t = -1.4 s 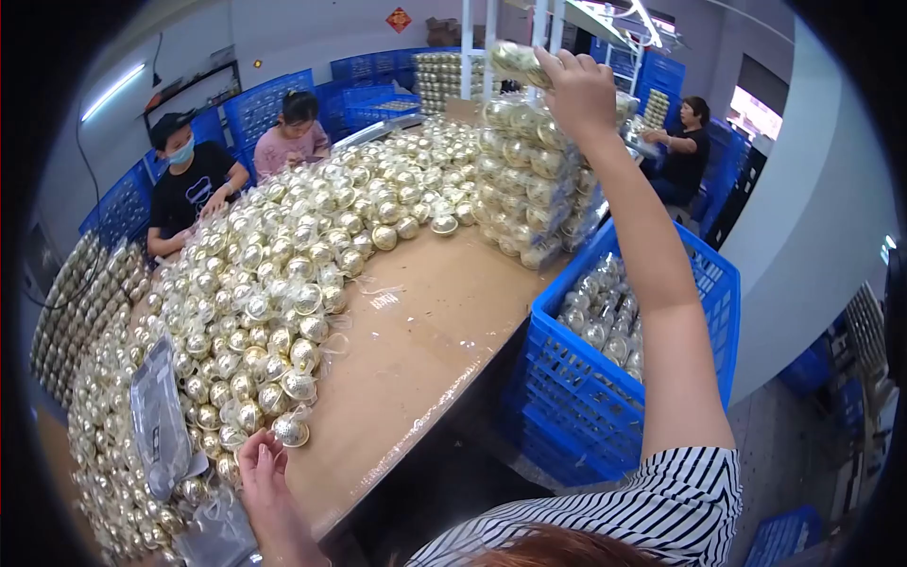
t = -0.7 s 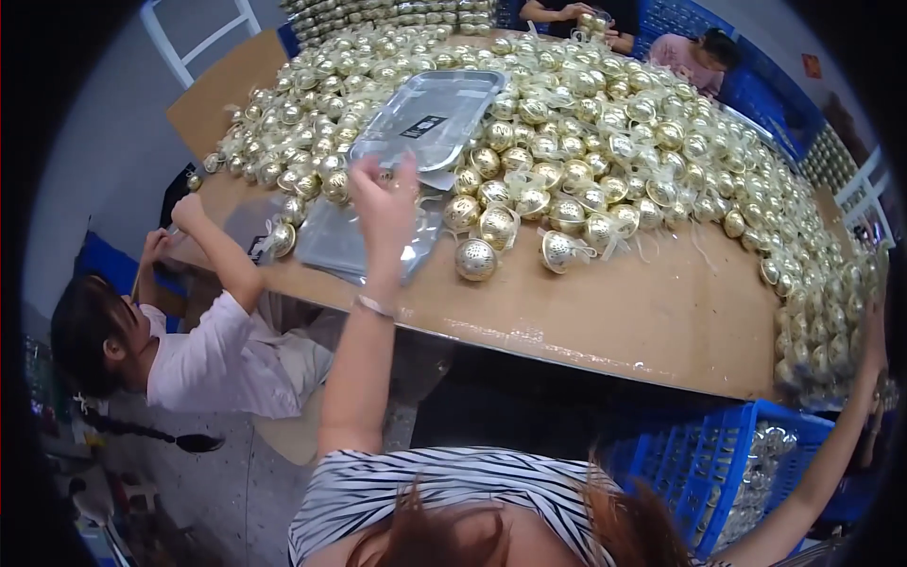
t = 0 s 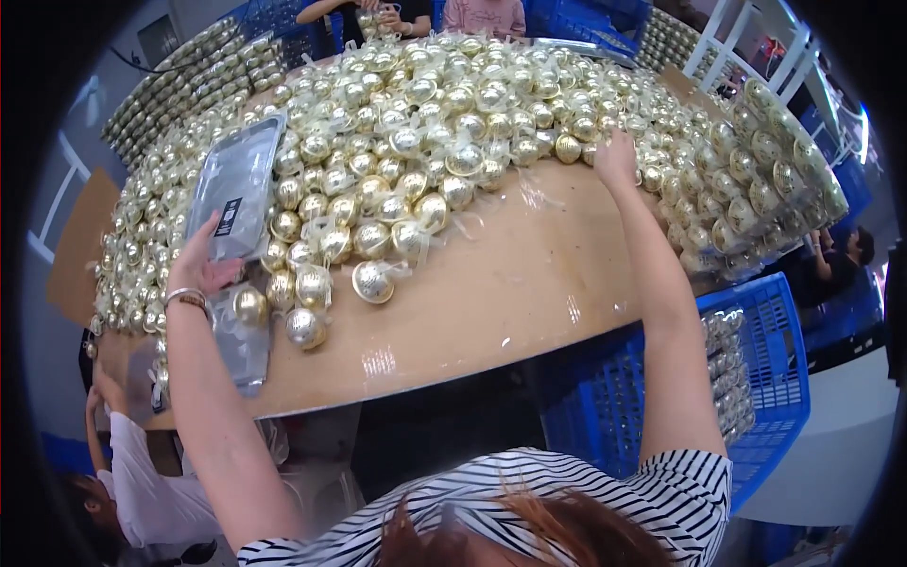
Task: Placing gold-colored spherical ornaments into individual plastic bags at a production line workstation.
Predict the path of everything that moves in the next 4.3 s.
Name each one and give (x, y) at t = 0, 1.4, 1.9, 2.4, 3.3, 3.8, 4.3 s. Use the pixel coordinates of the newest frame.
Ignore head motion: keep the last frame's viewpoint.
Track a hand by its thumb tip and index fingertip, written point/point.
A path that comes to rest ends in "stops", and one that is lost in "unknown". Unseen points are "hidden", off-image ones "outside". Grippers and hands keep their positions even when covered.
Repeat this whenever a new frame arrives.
clear plastic box: (231, 213) (404, 394) (406, 348) (421, 342) (419, 328) hidden hidden
gold ball ornament: hidden (541, 194) (538, 194) (547, 279) (481, 287) stops
gold ball ornament: hidden hidden hidden hidden (528, 271) (551, 254) (547, 250)
left hand: (218, 209)/(220, 242) (380, 428)/(372, 395) (398, 403)/(364, 316) (402, 391)/(376, 309) (418, 382)/(388, 309) unknown
right hand: (595, 142)/(607, 130) (555, 156)/(560, 146) (538, 213)/(546, 175) (549, 282)/(542, 245) (526, 277)/(525, 262) (562, 221)/(552, 210) (563, 252)/(546, 236)

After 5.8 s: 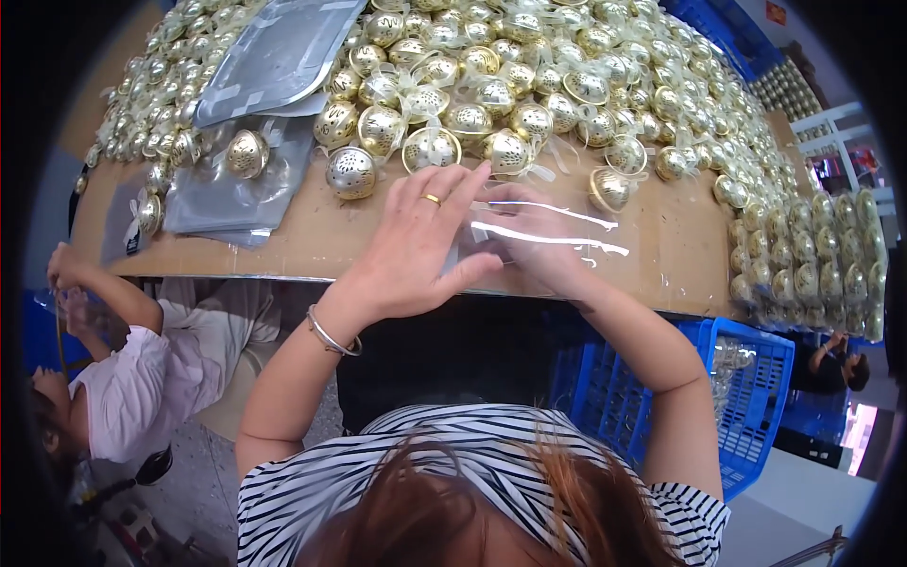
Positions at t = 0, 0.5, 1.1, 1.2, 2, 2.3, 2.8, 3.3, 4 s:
clear plastic box: (524, 238) (521, 245) (522, 249) (520, 249) (518, 247) (524, 245) (522, 251) (522, 251) (512, 262)
gold ball ornament: (475, 234) hidden hidden hidden hidden hidden (447, 209) (447, 209) (466, 214)
gold ball ornament: (611, 189) (611, 189) (611, 189) (611, 189) (611, 189) (611, 189) (576, 197) (506, 157) (506, 157)
gold ball ornament: hidden hidden (682, 152) (680, 151) (683, 154) (690, 196) (647, 206) (669, 223) (526, 273)
left hand: (485, 262)/(485, 169) (456, 225)/(462, 174) (456, 224)/(464, 175) (454, 225)/(461, 175) (457, 225)/(460, 176) (459, 221)/(464, 172) (536, 270)/(523, 163) (506, 199)/(472, 160) (481, 278)/(454, 163)
right hand: (472, 218)/(476, 200) (666, 178)/(679, 177) (685, 148)/(705, 155) (677, 149)/(697, 154) (677, 151)/(690, 151) (701, 205)/(693, 180) (689, 227)/(634, 168) (672, 238)/(662, 195) (536, 302)/(519, 243)

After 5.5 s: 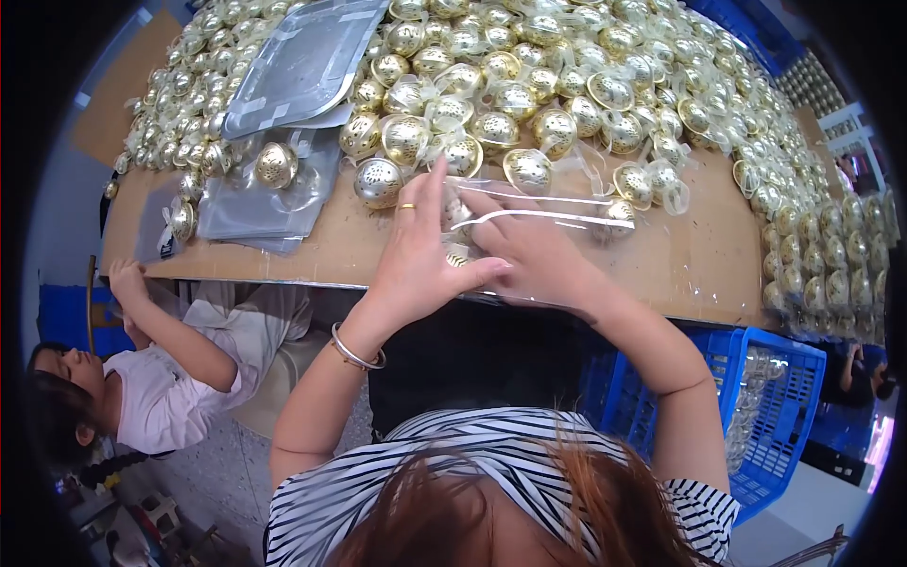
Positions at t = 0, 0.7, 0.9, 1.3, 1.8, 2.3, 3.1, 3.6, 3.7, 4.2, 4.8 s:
clear plastic box: (522, 238) (536, 249) (542, 249) (527, 244) (544, 245) (537, 241) (534, 238) (526, 245) (527, 242) stops
gold ball ornament: (614, 217) (660, 204) (652, 223) (553, 232) (507, 207) (508, 208) (504, 202) (499, 196) stops
gold ball ornament: (633, 184) (633, 184) (633, 184) (633, 184) (633, 184) (628, 232) (510, 259) (486, 240) (483, 236) (451, 231) (451, 228)
left hand: (498, 268)/(438, 160) (498, 275)/(477, 182) (500, 272)/(477, 179) (501, 276)/(479, 180) (503, 271)/(521, 221) (508, 269)/(524, 215) (520, 264)/(526, 205) (530, 264)/(527, 208) (532, 266)/(528, 208) (534, 268)/(533, 210) (538, 266)/(537, 210)
right hand: (482, 265)/(477, 234) (646, 222)/(664, 186) (638, 245)/(638, 196) (552, 254)/(552, 211) (564, 253)/(573, 228) (613, 250)/(632, 205) (523, 282)/(530, 240) (521, 56)/(515, 33) (497, 39)/(487, 15) (472, 39)/outside (403, 92)/(384, 59)

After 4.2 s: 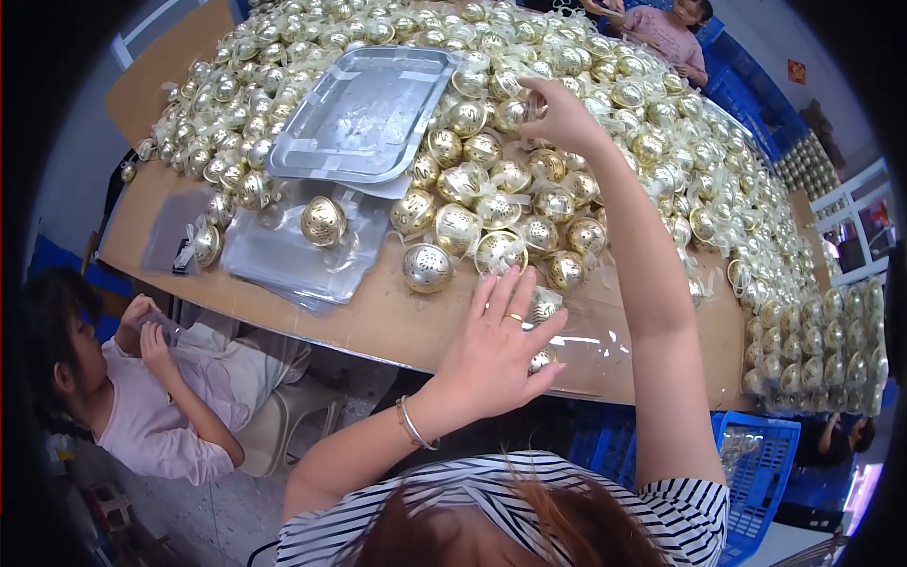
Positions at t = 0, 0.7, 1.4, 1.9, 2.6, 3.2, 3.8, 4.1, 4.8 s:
clear plastic box: (556, 340) (555, 338) (553, 340) (561, 345) (538, 337) (517, 323) (543, 331) (535, 331) (530, 336)
gold ball ornament: (541, 361) (543, 360) (579, 366) (588, 377) hidden hidden hidden hidden (567, 394)
gold ball ornament: hidden (435, 148) (655, 305) (644, 349) (583, 315) (581, 313) (580, 311) (582, 314) (583, 319)
gold ball ornament: hidden hidden hidden (429, 198) (429, 198) (402, 172) (637, 335) (586, 355) (582, 365)
left hand: (557, 365)/(563, 314) (560, 364)/(566, 314) (541, 356)/(552, 308) (545, 359)/(554, 309) (572, 365)/(599, 331) (564, 361)/(576, 328) (560, 357)/(595, 320) (562, 359)/(592, 318) (584, 381)/(604, 345)
right hand: (524, 129)/(519, 81) (449, 169)/(434, 128) (681, 326)/(660, 278) (632, 365)/(651, 328) (627, 243)/(635, 227) (413, 225)/(397, 180) (620, 351)/(648, 311) (586, 382)/(597, 333) (586, 400)/(586, 384)

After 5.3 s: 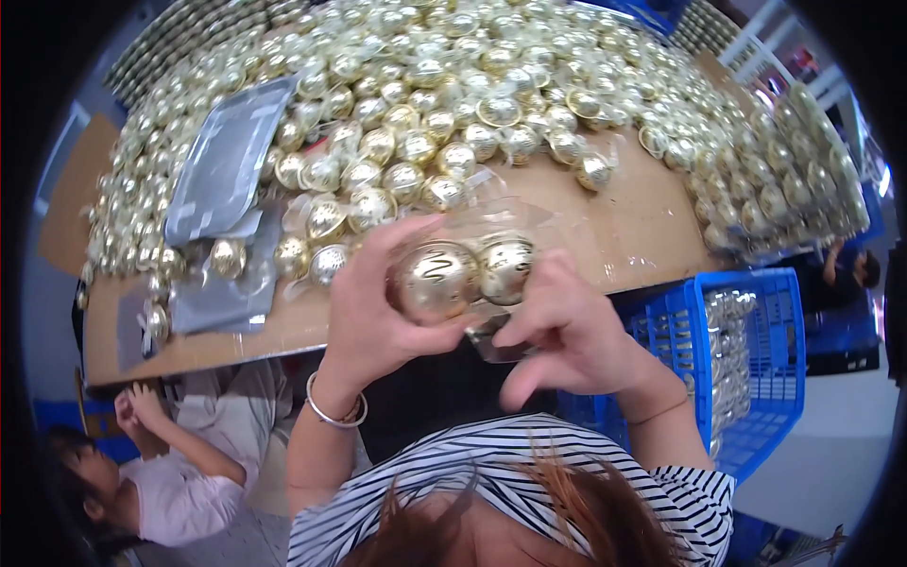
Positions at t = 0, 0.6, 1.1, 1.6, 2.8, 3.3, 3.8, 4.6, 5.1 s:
clear plastic box: (468, 281) (421, 244) (456, 268) (449, 270) (395, 240) (409, 239) (411, 248) (361, 271) (369, 261)
gold ball ornament: (507, 269) (479, 249) hidden hidden (477, 234) (477, 239) (478, 255) (468, 257) (475, 251)
gold ball ornament: (434, 281) (399, 250) (407, 248) (381, 250) (398, 246) (401, 250) (407, 273) (400, 269) (408, 246)
left hand: (464, 321)/(430, 219) (427, 293)/(396, 211) (433, 286)/(401, 212) (410, 275)/(374, 212) (431, 278)/(398, 203) (422, 291)/(395, 224) (394, 267)/(394, 222) (425, 255)/(419, 228) (432, 241)/(429, 209)
right hand: (500, 389)/(503, 344) (537, 245)/(546, 183) (457, 262)/(427, 215) (429, 256)/(420, 237) (623, 257)/(598, 224) (503, 286)/(511, 199) (503, 237)/(512, 199) (461, 227)/(467, 225) (468, 247)/(455, 221)

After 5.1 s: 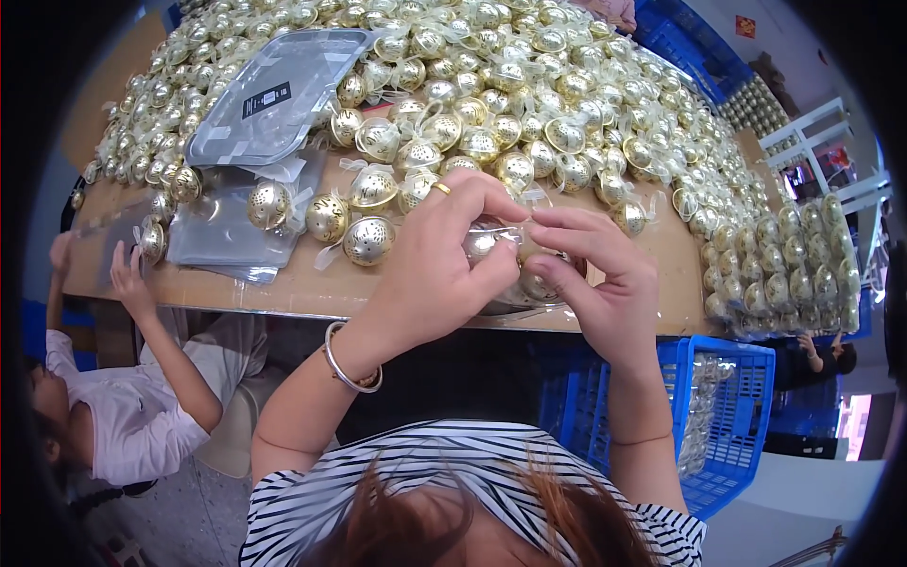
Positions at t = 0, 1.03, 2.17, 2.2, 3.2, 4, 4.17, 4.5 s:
clear plastic box: (513, 262) (509, 268) (727, 288) (724, 285) (710, 269) stops
clear plastic box: (275, 96) (275, 96) (275, 96) (275, 96) (500, 293) (519, 289) (521, 285) (522, 278)
gold ball ornament: (629, 217) (629, 217) (629, 217) (629, 217) (618, 272) (584, 210) stops
gold ball ornament: hidden hidden hidden hidden hidden (650, 167) (646, 188) (637, 227)
left hand: (505, 248)/(509, 216) (510, 295)/(509, 268) (441, 221)/(449, 188) (451, 223)/(459, 190) (454, 367)/(479, 301) (464, 340)/(478, 240) (462, 335)/(474, 236) (469, 324)/(478, 229)
right hand: (535, 264)/(534, 236) (526, 298)/(533, 260) (700, 273)/(718, 259) (706, 276)/(720, 267) (656, 256)/(651, 246) (641, 148)/(652, 150) (629, 179)/(657, 179) (622, 236)/(641, 212)

